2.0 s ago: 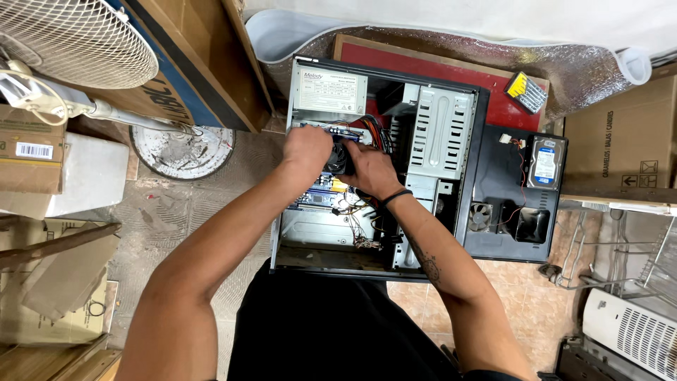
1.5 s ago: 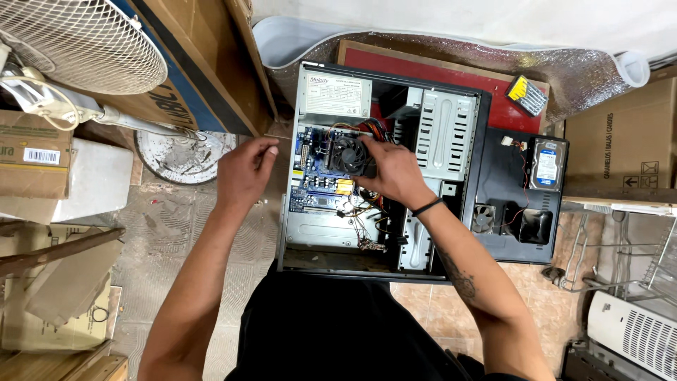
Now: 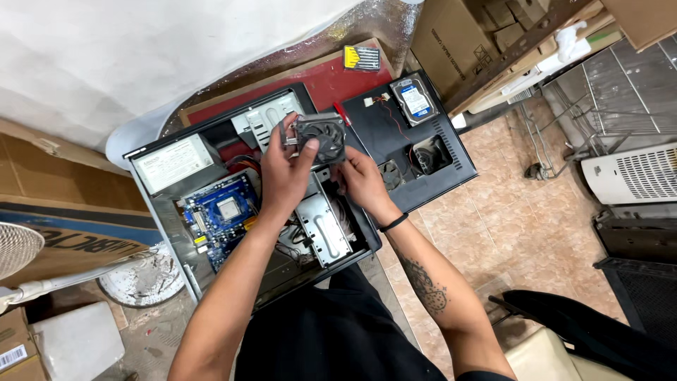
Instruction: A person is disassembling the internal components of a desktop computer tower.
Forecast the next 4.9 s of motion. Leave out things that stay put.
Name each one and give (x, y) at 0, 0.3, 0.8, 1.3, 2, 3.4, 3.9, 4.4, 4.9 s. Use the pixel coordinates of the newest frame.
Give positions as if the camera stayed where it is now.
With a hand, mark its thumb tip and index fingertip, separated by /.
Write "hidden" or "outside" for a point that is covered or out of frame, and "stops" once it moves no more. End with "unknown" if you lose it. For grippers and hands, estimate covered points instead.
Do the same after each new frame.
black CPU cooler fan with heatsink: (318, 139) (368, 119) (386, 114) (380, 114) (378, 121) (379, 104) stops
left hand: (315, 142)/(294, 114) (375, 120)/(350, 92) (388, 116)/(364, 110) (383, 122)/(357, 112) (323, 161)/(309, 145) (227, 225)/(219, 217) (176, 234)/(157, 228) (169, 217)/(156, 208) (170, 218)/(155, 207)
right hand: (337, 158)/(328, 169) (383, 144)/(371, 135) (392, 131)/(411, 114) (379, 128)/(397, 101) (373, 124)/(395, 110) (360, 120)/(355, 110) (294, 148)/(291, 145) (289, 151)/(288, 148) (246, 184)/(241, 184)

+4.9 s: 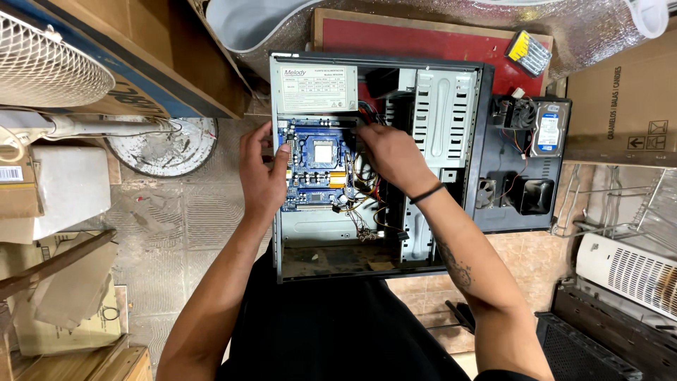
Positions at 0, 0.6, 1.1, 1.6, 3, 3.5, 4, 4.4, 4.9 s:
green RAM stick: (323, 123) (323, 123) (323, 123) hidden (338, 149) (390, 164) (498, 155) (532, 141) (513, 130)
left hand: (285, 147)/(269, 123) (284, 147)/(268, 125) (284, 147)/(267, 125) (284, 147)/(267, 125) (330, 154)/(324, 134) (374, 163)/(376, 146) (460, 173)/(466, 152) (452, 169)/(453, 152) (454, 168)/(452, 154)
right hand: (366, 142)/(360, 138) (365, 132)/(352, 125) (334, 140)/(330, 132) (302, 153)/(294, 145) (370, 159)/(361, 149) (419, 184)/(423, 173) (515, 185)/(528, 176) (540, 162)/(549, 159) (520, 149)/(528, 144)

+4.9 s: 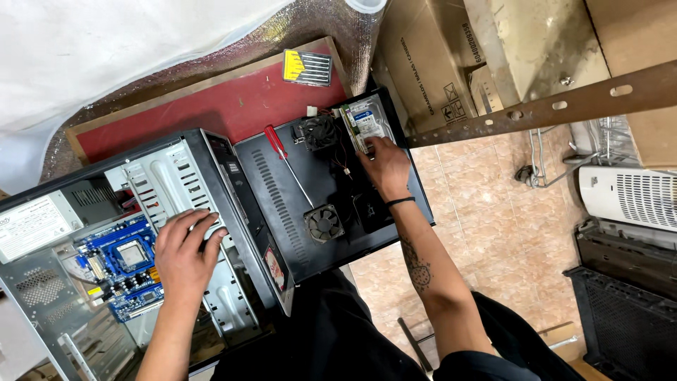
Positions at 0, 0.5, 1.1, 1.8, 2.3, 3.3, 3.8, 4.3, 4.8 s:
square silver CPU chip: (133, 251) (133, 251) (133, 251) (133, 251) (133, 251) (133, 251) (137, 250) (144, 247) (115, 268)
left hand: (227, 228)/(216, 215) (228, 225)/(217, 215) (106, 260)/(105, 256) (34, 304)/(26, 285) (36, 302)/(29, 283) (41, 300)/(29, 284) (40, 300)/(28, 285) (41, 300)/(27, 285) (48, 296)/(31, 280)
right hand: (358, 152)/(366, 142) (344, 144)/(344, 138) (205, 229)/(201, 223) (136, 271)/(132, 258) (156, 256)/(152, 238) (115, 253)/(115, 242) (148, 257)/(133, 246) (157, 255)/(138, 237) (128, 275)/(105, 259)

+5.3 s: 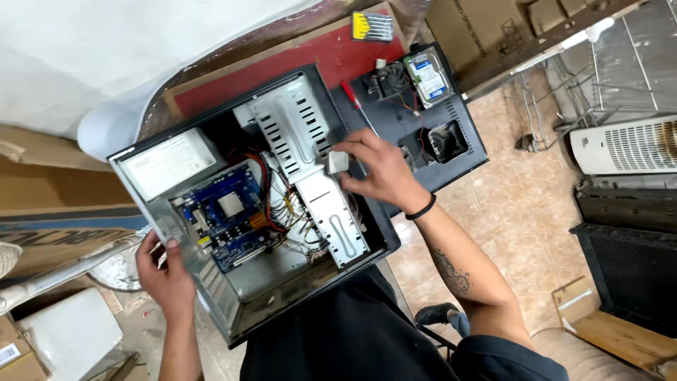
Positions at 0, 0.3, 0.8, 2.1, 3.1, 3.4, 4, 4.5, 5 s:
square silver CPU chip: (338, 162) (414, 129) (433, 108) (393, 81) stops
red-handled screwdriver: (357, 105) (357, 105) (357, 105) (357, 105) (357, 105) (357, 105) (357, 105) (355, 106) (372, 75)
left hand: (172, 242)/(154, 231) (166, 246)/(146, 238) (167, 246)/(170, 247) (146, 263)/(156, 269) (174, 244)/(167, 234) (177, 243)/(166, 233) (168, 251)/(154, 243) (163, 259)/(147, 253) (168, 249)/(159, 241)
right hand: (342, 171)/(335, 150) (420, 137)/(416, 117) (440, 114)/(437, 96) (398, 82)/(392, 71) (291, 163)/(286, 162) (318, 168)/(313, 166) (387, 137)/(385, 130) (352, 118)/(361, 106) (368, 82)/(378, 79)

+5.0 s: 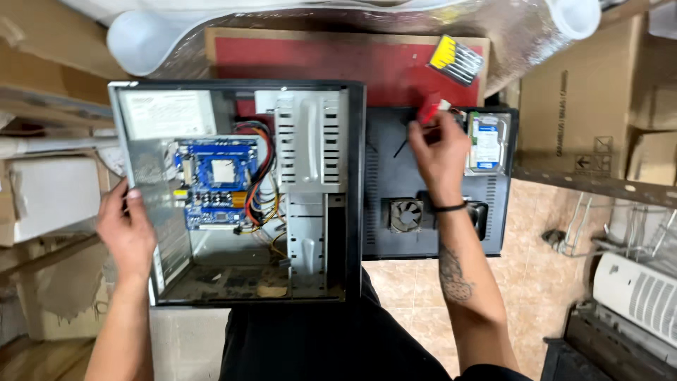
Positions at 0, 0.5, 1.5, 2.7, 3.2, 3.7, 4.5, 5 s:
red-handled screwdriver: (421, 121) (357, 119) (172, 150) (174, 150) (175, 150) (174, 151) (174, 151) (130, 160)
left hand: (131, 191)/(130, 178) (144, 186)/(140, 171) (143, 189)/(145, 171) (146, 189)/(147, 171) (149, 189)/(149, 171) (146, 189)/(148, 171) (143, 189)/(144, 171) (120, 172)/(123, 149)
right hand: (414, 124)/(426, 127) (359, 119)/(372, 106) (183, 151)/(179, 143) (186, 153)/(182, 146) (188, 152)/(182, 145) (187, 152)/(183, 146) (189, 153)/(183, 147) (162, 154)/(155, 148)

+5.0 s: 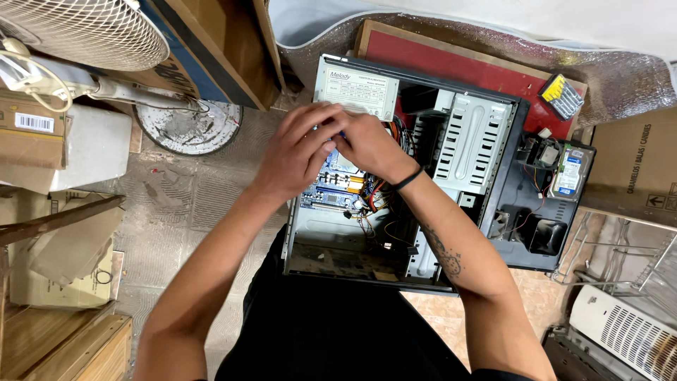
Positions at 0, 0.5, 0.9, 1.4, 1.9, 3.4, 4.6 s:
red-handled screwdriver: (341, 133) (348, 126) (355, 122) (339, 117) hidden (355, 119) (342, 120)
left hand: (335, 142)/(345, 122) (334, 131)/(340, 130) (345, 128)/(348, 127) (356, 121)/(334, 112) (324, 118)/(339, 122) (333, 119)/(343, 119) (350, 129)/(330, 112)
right hand: (334, 131)/(330, 125) (332, 129)/(327, 118) (334, 132)/(338, 102) (334, 120)/(337, 106) (333, 128)/(323, 117) (328, 126)/(324, 115) (326, 135)/(332, 113)

